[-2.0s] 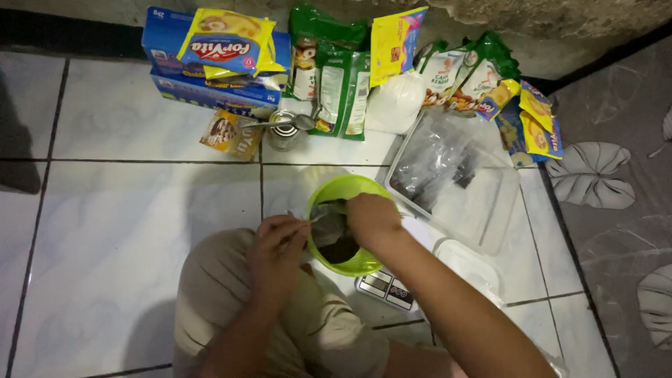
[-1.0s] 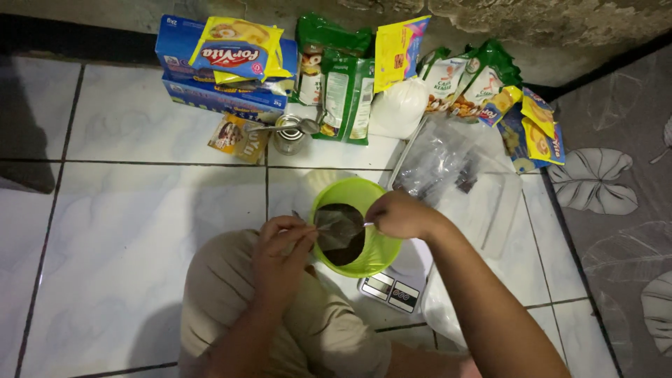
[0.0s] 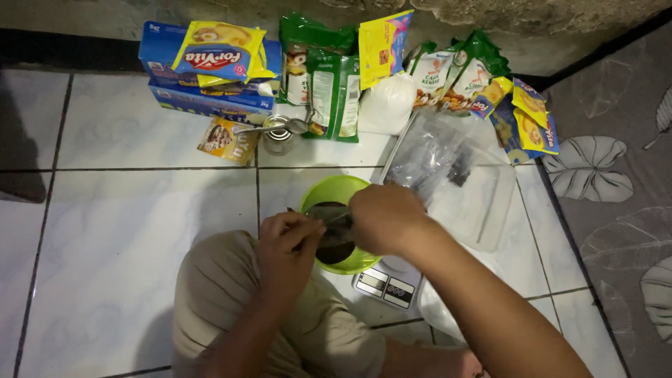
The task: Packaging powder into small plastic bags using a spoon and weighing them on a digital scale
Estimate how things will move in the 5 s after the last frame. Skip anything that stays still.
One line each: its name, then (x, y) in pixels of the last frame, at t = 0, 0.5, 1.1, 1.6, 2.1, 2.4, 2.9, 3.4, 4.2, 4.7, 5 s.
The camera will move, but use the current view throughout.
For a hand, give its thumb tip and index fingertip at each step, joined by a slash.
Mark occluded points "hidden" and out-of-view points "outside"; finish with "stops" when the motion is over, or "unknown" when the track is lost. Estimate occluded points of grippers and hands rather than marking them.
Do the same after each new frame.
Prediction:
metal spoon: (344, 217) (378, 210) (342, 223) stops
small clear plastic bag: (329, 227) (315, 227) (400, 294) (429, 312) (428, 324) (432, 314) (410, 247) stops
left hand: (320, 225)/(324, 220) (296, 231)/(299, 228) (365, 277)/(363, 274) (390, 303)/(391, 296) (417, 334)/(415, 339) (403, 311)/(408, 306) outside/(427, 351) outside/(431, 356) outside/(426, 358) stops
right hand: (358, 228)/(368, 228) (393, 215)/(395, 225) (429, 282)/(384, 248) (474, 311)/(436, 291) (470, 316)/(432, 294) (463, 305)/(448, 297) (429, 236)/(417, 232) (429, 244)/(427, 234) (447, 248)/(452, 242) stops

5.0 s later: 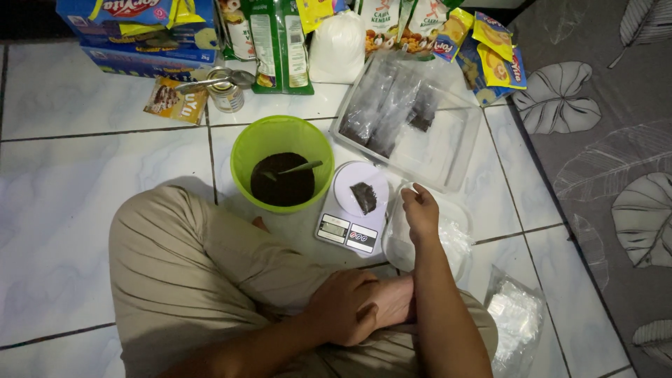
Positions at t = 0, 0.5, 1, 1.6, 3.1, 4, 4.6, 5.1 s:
small clear plastic bag: (370, 195) (370, 195) (372, 195) (360, 223) (322, 194) (322, 196) (319, 197) (316, 194)
left hand: (373, 312)/(377, 290) (373, 311)/(379, 287) (374, 310)/(377, 289) (350, 239)/(342, 209) (323, 215)/(336, 219) (325, 219)/(336, 225) (325, 219)/(334, 224) (317, 219)/(327, 210)
right hand: (405, 190)/(413, 185) (405, 191)/(413, 185) (393, 190)/(406, 180) (382, 202)/(377, 190) (315, 162)/(308, 160) (315, 163)/(305, 162) (317, 165)/(308, 164) (332, 177)/(322, 163)

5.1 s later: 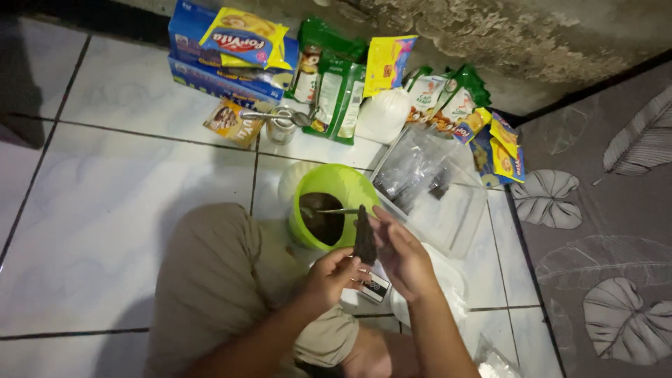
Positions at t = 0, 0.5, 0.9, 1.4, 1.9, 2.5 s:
small clear plastic bag: (364, 237) (400, 260) (415, 274) (387, 240) stops
left hand: (358, 260)/(364, 252) (388, 262)/(384, 249) (381, 252)/(381, 252) (397, 366)/(394, 336) (402, 361)/(397, 340) (402, 362)/(400, 336)
right hand: (390, 227)/(376, 211) (433, 260)/(436, 228) (464, 269)/(455, 260) (412, 238)/(405, 234) (426, 243)/(422, 238) (431, 246)/(426, 242)

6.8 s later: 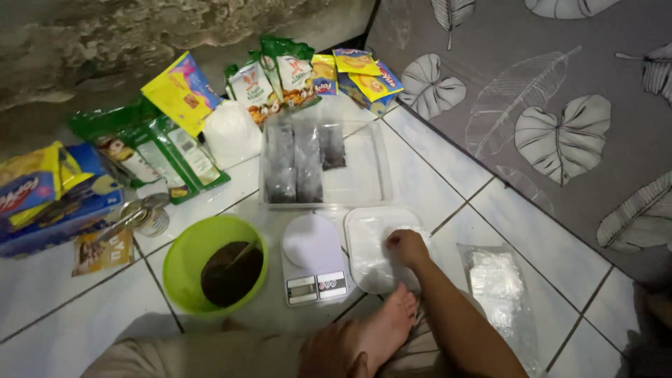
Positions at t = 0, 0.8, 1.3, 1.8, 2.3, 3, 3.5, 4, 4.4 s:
metal spoon: (239, 258) (239, 258) (239, 258) (239, 258) (239, 258) (239, 258) (239, 258) (225, 262) (241, 258)
small clear plastic bag: hidden (328, 318) (326, 311) (321, 315) (325, 316) (327, 308) (275, 323) (175, 309) (175, 294)
left hand: (364, 358)/(352, 319) (319, 322)/(311, 304) (329, 318)/(316, 307) (322, 321)/(311, 304) (319, 329)/(306, 301) (328, 328)/(332, 314) (266, 320)/(266, 322) (166, 305)/(154, 301) (167, 299)/(155, 296)
right hand: (386, 242)/(389, 240) (342, 316)/(345, 320) (339, 314)/(336, 288) (334, 315)/(331, 312) (346, 304)/(338, 307) (335, 304)/(321, 313) (353, 285)/(322, 290) (237, 261)/(243, 264) (255, 247)/(264, 249)

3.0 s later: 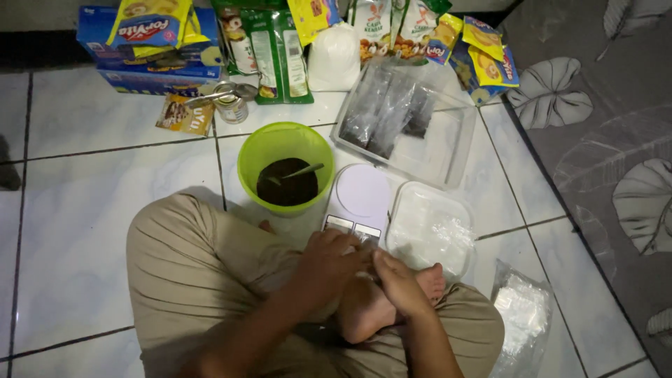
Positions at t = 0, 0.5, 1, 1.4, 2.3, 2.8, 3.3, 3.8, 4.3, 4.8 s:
metal spoon: (297, 173) (297, 173) (285, 172) (296, 176) (282, 176) (319, 154) (299, 157) (302, 133) (305, 140) (308, 146)
small clear plastic bag: (365, 250) (315, 240) (234, 189) (243, 174) (251, 177) (258, 163) (267, 161) (253, 167) (260, 174) (252, 167)
left hand: (361, 266)/(370, 256) (308, 233)/(308, 235) (228, 182)/(220, 174) (234, 176)/(226, 168) (239, 178)/(233, 172) (251, 173)/(246, 164) (262, 168)/(258, 162) (236, 176)/(238, 176) (249, 182)/(245, 177) (240, 176)/(236, 169)
right hand: (374, 249)/(355, 253) (414, 234)/(371, 230) (296, 176)/(299, 181) (313, 173)/(320, 179) (294, 176)/(292, 179) (329, 154)/(325, 160) (305, 157)/(308, 162) (319, 147)/(314, 145) (297, 177)/(301, 179) (294, 176)/(299, 179)

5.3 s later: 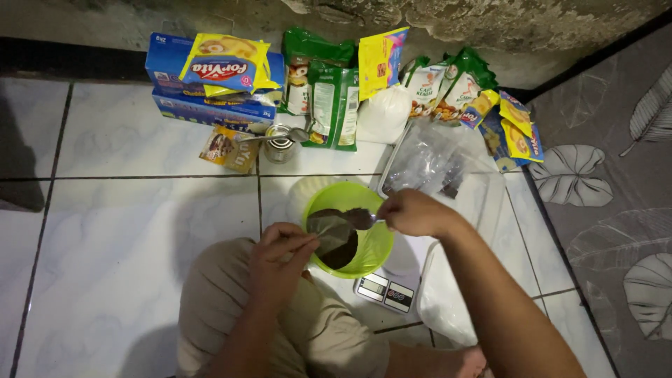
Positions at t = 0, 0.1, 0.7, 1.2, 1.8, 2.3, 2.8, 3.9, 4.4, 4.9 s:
metal spoon: (374, 218) (385, 218) (341, 227) (348, 217) (359, 239) stops
small clear plastic bag: (329, 232) (330, 230) (330, 230) (321, 230) (398, 290) (417, 317) (414, 315) (398, 250) (404, 250) (404, 250)
left hand: (319, 244)/(316, 234) (319, 242)/(317, 233) (321, 242)/(319, 234) (305, 241)/(308, 239) (414, 288)/(407, 268) (407, 318)/(406, 312) (398, 308)/(395, 305) (434, 370)/(435, 358) stops
right hand: (386, 224)/(379, 224) (398, 221)/(391, 221) (364, 234)/(368, 233) (372, 221)/(368, 223) (450, 299)/(412, 256) (456, 314)/(420, 291) (448, 316)/(434, 305) (427, 245)/(420, 241) (438, 246)/(440, 240) (438, 248)/(440, 242)

